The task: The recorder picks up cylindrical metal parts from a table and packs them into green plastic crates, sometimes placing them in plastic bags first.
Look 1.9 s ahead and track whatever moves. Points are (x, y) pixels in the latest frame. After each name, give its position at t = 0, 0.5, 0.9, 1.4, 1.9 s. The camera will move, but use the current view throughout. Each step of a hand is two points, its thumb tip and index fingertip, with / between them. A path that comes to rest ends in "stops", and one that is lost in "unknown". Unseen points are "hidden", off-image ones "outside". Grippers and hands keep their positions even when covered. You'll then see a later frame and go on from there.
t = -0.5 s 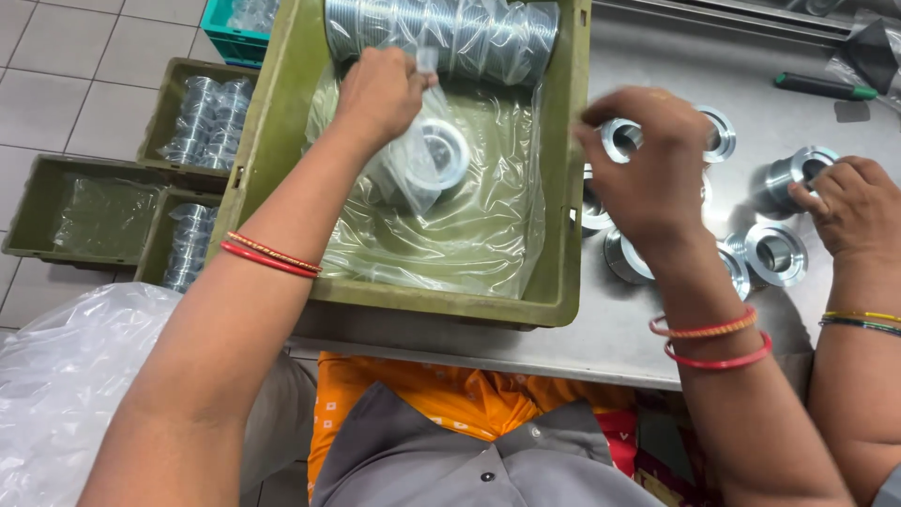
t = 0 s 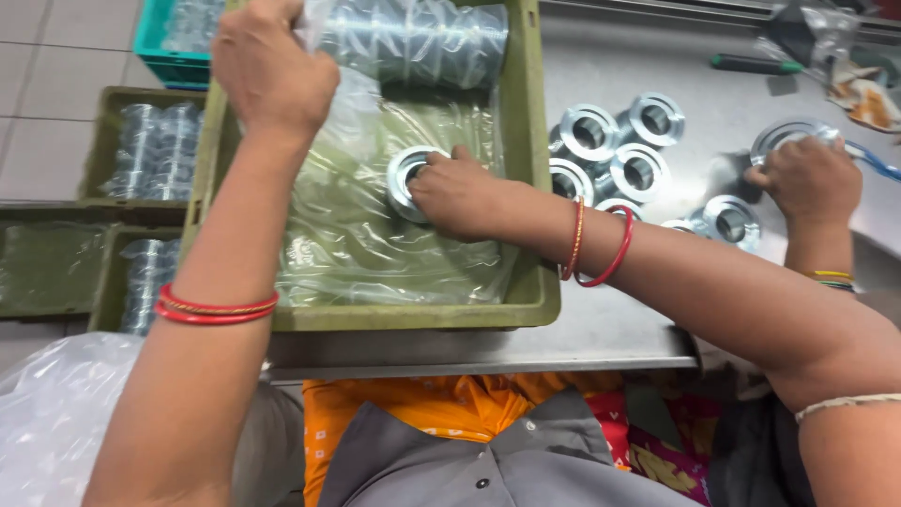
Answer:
cylindrical flanged metal part: (418, 183) (563, 37) (596, 50) (617, 78) (650, 103)
small clear plastic bag: (345, 99) (351, 129) (364, 126) (374, 153) (387, 161)
left hand: (312, 56)/(303, 40) (319, 80)/(324, 67) (349, 84)/(350, 64) (366, 100)/(377, 74) (377, 107)/(381, 76)
right hand: (441, 204)/(437, 199) (567, 53)/(559, 13) (604, 48)/(608, 15) (629, 81)/(639, 56) (612, 3)/outside

